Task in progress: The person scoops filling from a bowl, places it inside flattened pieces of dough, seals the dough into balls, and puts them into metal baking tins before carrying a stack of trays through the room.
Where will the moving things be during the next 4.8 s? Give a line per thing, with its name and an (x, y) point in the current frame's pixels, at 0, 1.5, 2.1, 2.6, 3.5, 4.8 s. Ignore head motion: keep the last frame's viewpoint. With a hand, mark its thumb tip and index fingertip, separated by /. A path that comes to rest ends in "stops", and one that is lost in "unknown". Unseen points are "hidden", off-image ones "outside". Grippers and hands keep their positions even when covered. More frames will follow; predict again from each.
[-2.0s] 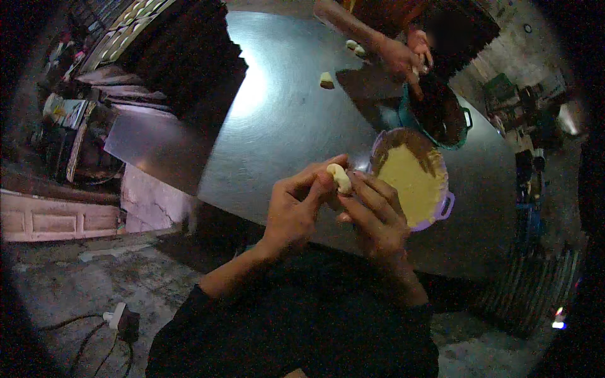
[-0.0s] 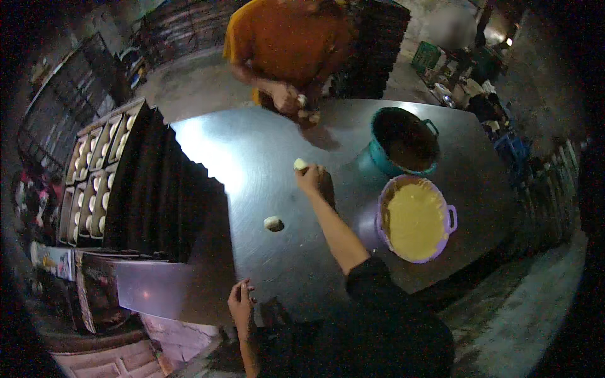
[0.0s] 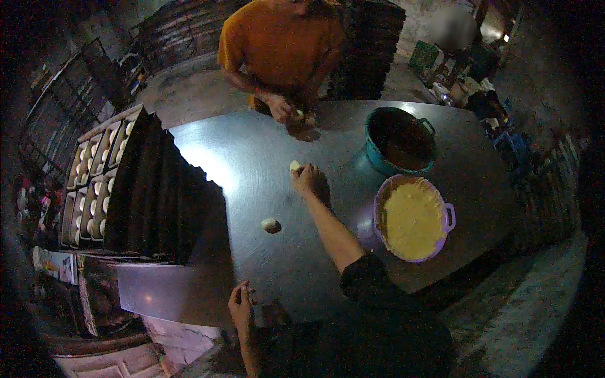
pale dough ball: (269, 225) (269, 225) (269, 225) (269, 225) (269, 225) (223, 300)
pale dough piece with filling: (295, 166) (385, 233) (283, 250) (288, 288) (304, 292) (224, 288)
left hand: (244, 286)/(248, 283) (341, 269)/(343, 257) (262, 251)/(282, 248) (278, 289)/(288, 276) (304, 286)/(311, 283) (210, 321)/(208, 317)
right hand: (298, 169)/(306, 166) (387, 232)/(388, 222) (293, 272)/(294, 240) (307, 303)/(303, 299) (311, 304)/(295, 281) (212, 276)/(223, 292)

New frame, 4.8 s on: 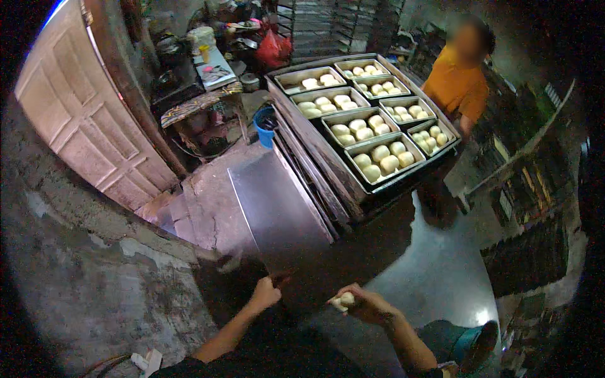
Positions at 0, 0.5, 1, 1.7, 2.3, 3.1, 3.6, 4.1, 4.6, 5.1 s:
pale dough ball: (339, 305) (283, 137) hidden hidden hidden hidden hidden hidden hidden hidden
pale dough piece with filling: (347, 299) (301, 139) (307, 87) hidden hidden hidden hidden hidden hidden hidden
stack of dark trays with six tins of dough balls: hidden hidden hidden hidden hidden hidden hidden (305, 218) (305, 218) (294, 251)
left hand: (286, 284)/(286, 278) (257, 243)/(257, 240) (216, 210)/(221, 213) (235, 184)/(237, 187) (252, 219)/(255, 214) (176, 144)/(176, 145) (213, 136)/(216, 134) (232, 145)/(238, 144) (225, 146)/(230, 144) (317, 197)/(330, 198)
right hand: (355, 285)/(339, 297) (297, 138)/(295, 129) (307, 94)/(296, 85) (283, 234)/(268, 216) (294, 273)/(298, 274) (298, 240)/(301, 245) (306, 232)/(307, 236) (283, 243)/(285, 247) (253, 294)/(260, 297) (254, 303)/(259, 307)

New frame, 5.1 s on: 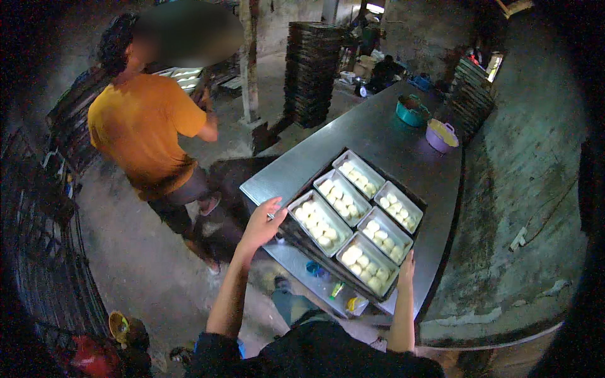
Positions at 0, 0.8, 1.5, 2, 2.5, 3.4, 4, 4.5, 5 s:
stack of dark trays with six tins of dough balls: (354, 222) (353, 207) (371, 223) (373, 224) (371, 223) (397, 232) stops
left hand: (285, 212)/(279, 200) (334, 182)/(344, 193) (336, 206)/(326, 210) (342, 234)/(335, 242) (339, 243)/(336, 247) (332, 224)/(332, 227) (328, 209)/(337, 211) (329, 221)/(337, 221) (333, 218)/(335, 218)
right hand: (411, 250)/(406, 250) (423, 226)/(414, 237) (426, 213)/(415, 213) (411, 200)/(403, 207) (401, 201)/(397, 203) (443, 237)/(436, 244) unknown

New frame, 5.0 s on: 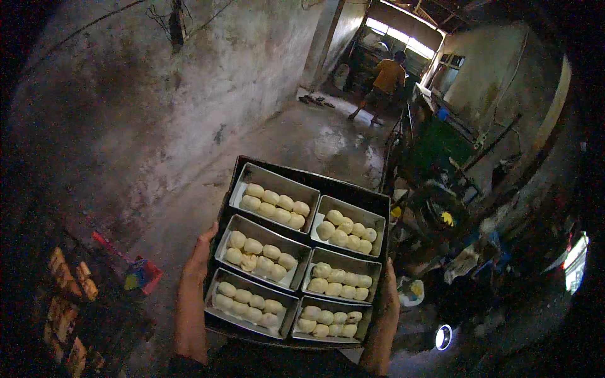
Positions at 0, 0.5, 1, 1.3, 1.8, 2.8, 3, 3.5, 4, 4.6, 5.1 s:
stack of dark trays with six tins of dough balls: (302, 263) (305, 262) (307, 266) (304, 265) (301, 264) (299, 264) (302, 265) (283, 258) (262, 278) (239, 300) (248, 312)
left hand: (215, 218)/(229, 223) (223, 219)/(240, 227) (222, 228)/(240, 234) (217, 218)/(246, 228) (214, 167)/(242, 200) (222, 160)/(252, 185) (228, 163)/(256, 184) (186, 160)/(219, 168) (150, 216)/(169, 221) (72, 239)/(97, 236) (72, 281)/(104, 277)

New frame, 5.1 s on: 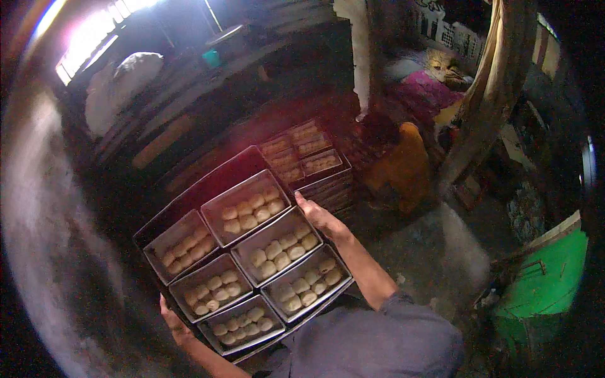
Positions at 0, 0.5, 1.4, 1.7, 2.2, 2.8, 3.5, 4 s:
left hand: (162, 294)/(175, 282) (160, 293)/(168, 285) (150, 305)/(160, 293) (150, 295)/(163, 289) (152, 291)/(163, 288) (152, 291)/(165, 284) (155, 291)/(168, 285) (162, 283)/(173, 274)
right hand: (301, 198)/(298, 205) (301, 197)/(297, 207) (291, 202)/(296, 224) (291, 202)/(295, 222) (290, 202)/(296, 221) (293, 199)/(296, 222) (294, 200)/(298, 217) (309, 198)/(311, 197)

